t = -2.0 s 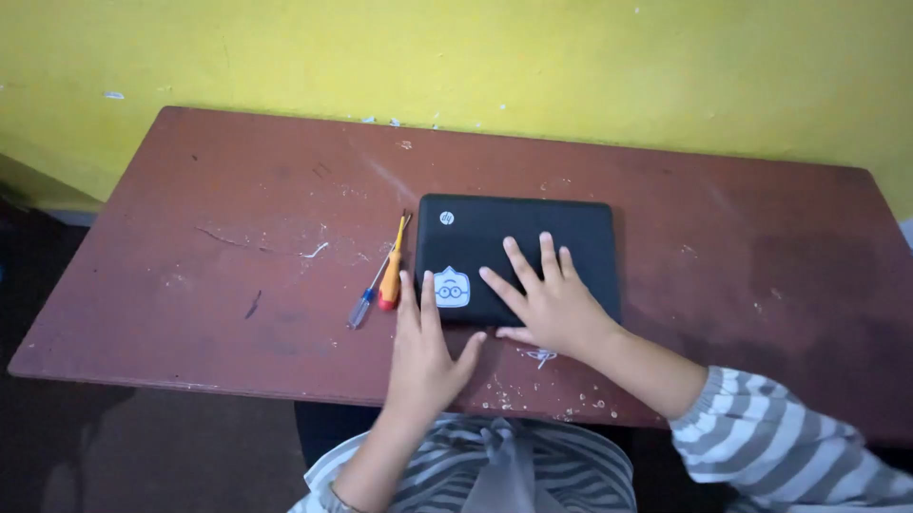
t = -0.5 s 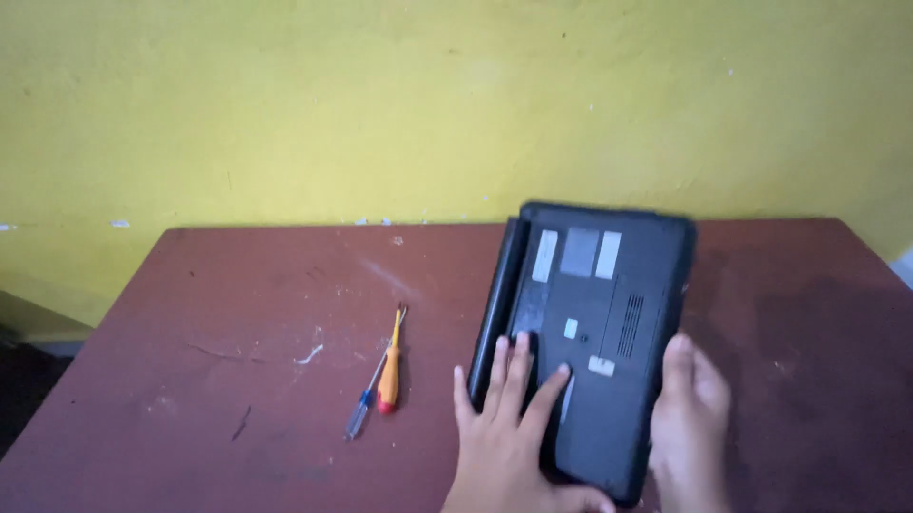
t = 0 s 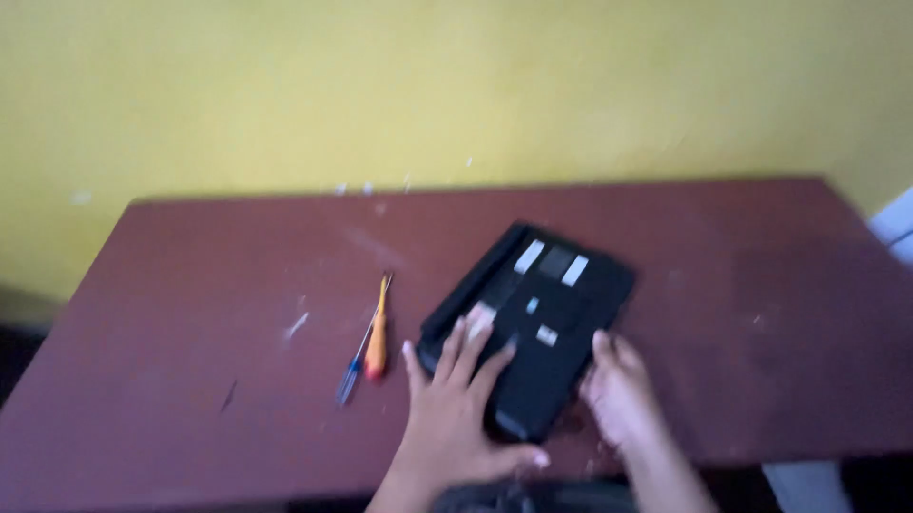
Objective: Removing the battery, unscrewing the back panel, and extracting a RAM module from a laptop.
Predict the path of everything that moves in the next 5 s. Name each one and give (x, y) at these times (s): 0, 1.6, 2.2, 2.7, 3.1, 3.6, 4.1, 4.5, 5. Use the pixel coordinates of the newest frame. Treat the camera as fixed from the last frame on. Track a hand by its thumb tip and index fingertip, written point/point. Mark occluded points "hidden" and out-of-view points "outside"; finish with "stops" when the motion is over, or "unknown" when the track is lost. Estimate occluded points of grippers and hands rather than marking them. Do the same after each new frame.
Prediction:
black laptop: (531, 331) (505, 338) (514, 335) (498, 339) (485, 337) (485, 337) (485, 337) (486, 347) (491, 333)
black laptop battery: (471, 282) (483, 272) (486, 265) (481, 272) (476, 275) (476, 275) (476, 275) (476, 275) (488, 266)
orange screwdriver with red cap: (378, 336) (378, 336) (378, 336) (378, 336) (364, 335) (344, 339) (745, 389) (658, 308) (592, 257)
left hand: (547, 467)/(515, 349) (440, 442)/(472, 352) (447, 431)/(478, 345) (419, 403)/(375, 338) (370, 374)/(354, 350) (333, 374)/(313, 360) (477, 425)/(432, 332) (464, 433)/(425, 337) (457, 283)/(452, 261)

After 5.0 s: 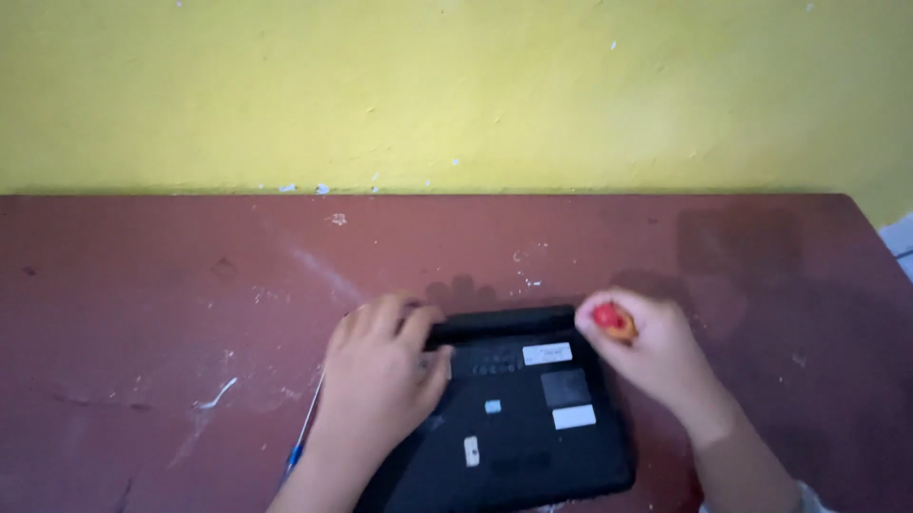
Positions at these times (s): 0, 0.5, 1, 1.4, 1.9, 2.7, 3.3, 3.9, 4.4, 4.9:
black laptop: (485, 416) (481, 403) (482, 415) (478, 419) (478, 393) (481, 377) (494, 389) stops
black laptop battery: (482, 322) (480, 321) (481, 324) (477, 323) (471, 302) (465, 296) (469, 303) (467, 290) (482, 269) (97, 339)
orange screwdriver with red cap: (616, 323) (625, 335) (636, 343) (632, 344) (619, 345) (627, 325) (554, 284) (550, 277) (554, 286) (556, 283)
left hand: (444, 349)/(437, 319) (449, 337)/(447, 309) (453, 339)/(431, 324) (440, 343)/(427, 317) (444, 322)/(421, 304) (510, 300)/(487, 284) (428, 382)/(367, 357) (428, 385)/(380, 351) (471, 285)/(458, 258) (127, 352)/(78, 391)
right hand: (583, 321)/(579, 328) (602, 345)/(567, 329) (613, 358)/(569, 335) (609, 357)/(571, 333) (591, 360)/(565, 324) (602, 338)/(571, 303) (534, 298)/(528, 265) (532, 290)/(535, 268) (546, 283)/(543, 257) (541, 288)/(533, 258)

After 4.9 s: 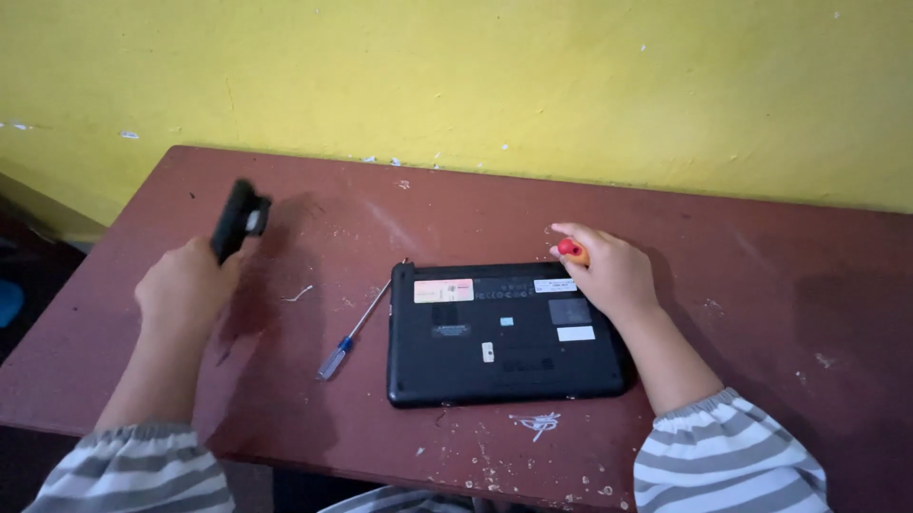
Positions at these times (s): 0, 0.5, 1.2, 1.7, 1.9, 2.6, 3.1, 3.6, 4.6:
black laptop battery: (228, 235) (209, 276) stops
orange screwdriver with red cap: (575, 252) (628, 244) (662, 342) (629, 337) (625, 350) (599, 369) (624, 350) (637, 351) (639, 348)
left hand: (245, 247)/(210, 271) (328, 283)/(319, 254) (466, 402)/(424, 299) (466, 401)/(424, 298) (465, 401)/(423, 297) (467, 394)/(426, 301) (460, 387)/(424, 306) (458, 388)/(424, 308) (458, 395)/(425, 309)
right hand: (559, 253)/(556, 228) (599, 239)/(620, 217) (650, 339)/(680, 335) (632, 346)/(649, 331) (632, 349)/(635, 347) (666, 327)/(634, 373) (635, 306)/(648, 327) (669, 327)/(641, 333) (695, 327)/(676, 343)

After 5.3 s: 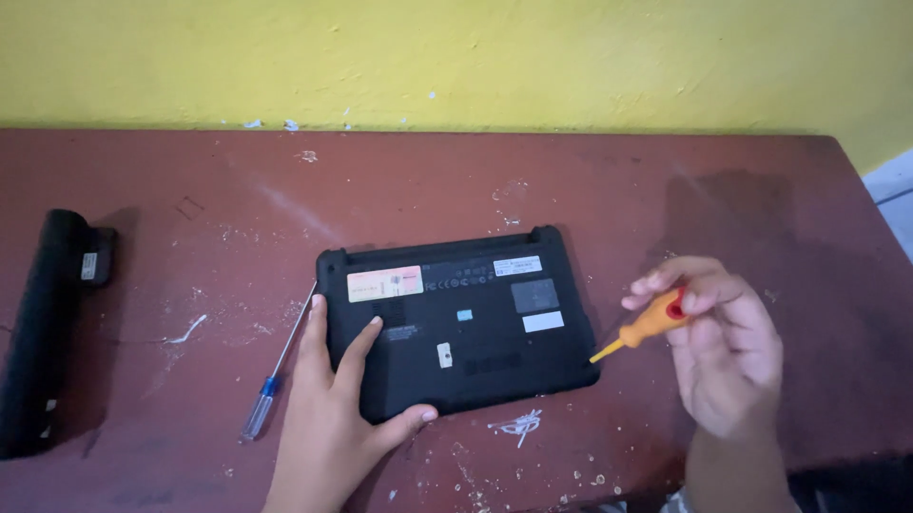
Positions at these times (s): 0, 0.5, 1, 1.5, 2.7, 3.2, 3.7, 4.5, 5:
orange screwdriver with red cap: (649, 322) (654, 327) (651, 330) (650, 325) (656, 330) (659, 327) (665, 323) (666, 332) (728, 336)
right hand: (703, 319)/(683, 314) (714, 333)/(694, 324) (675, 331)/(682, 333) (673, 324)/(675, 303) (679, 328)/(692, 321) (712, 324)/(690, 307) (742, 331)/(707, 315) (734, 339)/(705, 325) (789, 335)/(820, 306)

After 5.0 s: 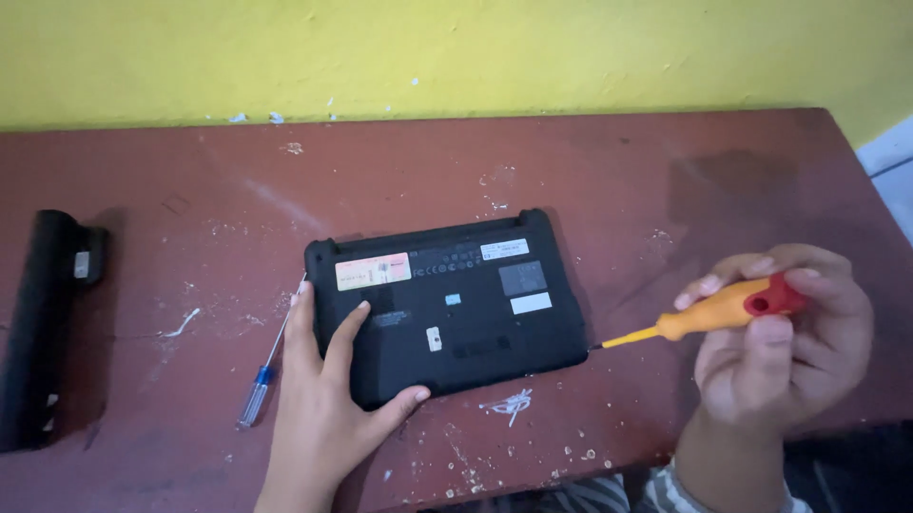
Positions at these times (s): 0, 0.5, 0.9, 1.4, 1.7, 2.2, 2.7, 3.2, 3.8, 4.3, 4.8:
orange screwdriver with red cap: (706, 315) (621, 410) (666, 393) (648, 388) (454, 395) (313, 373) (295, 389) (242, 405) (226, 412) (228, 398) (242, 406)
tiny black screw: (592, 348) (493, 445) (351, 390) (216, 337) (150, 311) stops
left hand: (423, 392)/(364, 307) (506, 453)/(497, 446) (194, 348)/(189, 341) (144, 320)/(149, 300) (358, 426)/(320, 331) (363, 423)/(321, 335) (362, 421)/(321, 337) stops
right hand: (766, 312)/(796, 282) (687, 420)/(704, 374) (732, 392)/(756, 360) (708, 392)/(736, 360) (507, 389)/(519, 361) (337, 375)/(333, 347) (268, 407)/(290, 364) (249, 404)/(230, 409) (236, 424)/(236, 445) (231, 457)/(265, 403) (239, 403)/(234, 396)

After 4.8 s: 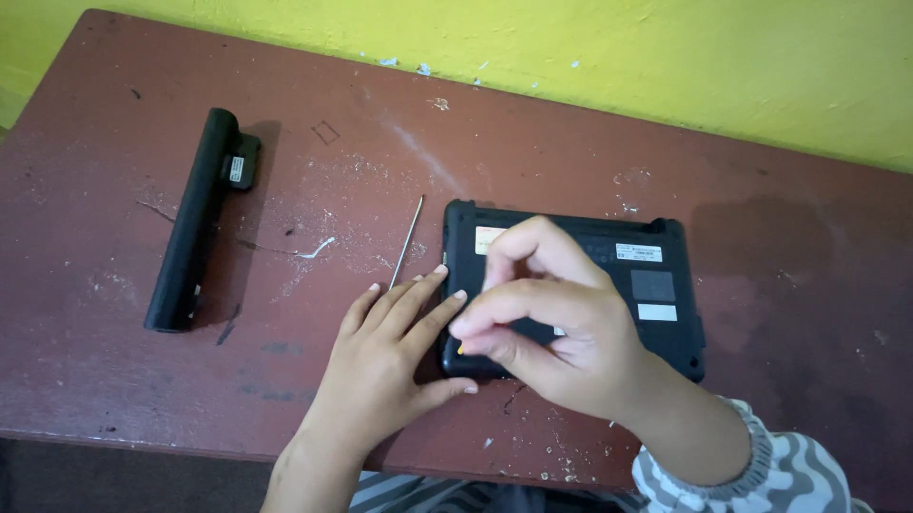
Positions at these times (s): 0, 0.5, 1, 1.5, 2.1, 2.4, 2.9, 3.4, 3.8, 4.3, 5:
black laptop: (571, 294) (572, 292) (579, 294) (583, 292) (585, 292) (583, 292) (583, 292) (584, 297) (585, 307) stops
orange screwdriver with red cap: (468, 339) (482, 317) (487, 315) (496, 322) (507, 328) (500, 330) (498, 317) (496, 329) (505, 348) (484, 344) (500, 351)
right hand: (469, 335)/(457, 327) (473, 313)/(453, 299) (502, 303)/(453, 280) (523, 324)/(456, 302) (480, 339)/(461, 332) (453, 350)/(476, 340) (467, 327)/(469, 313) (489, 324)/(451, 307) (494, 332)/(466, 307) (487, 337)/(457, 296) (516, 344)/(480, 324)

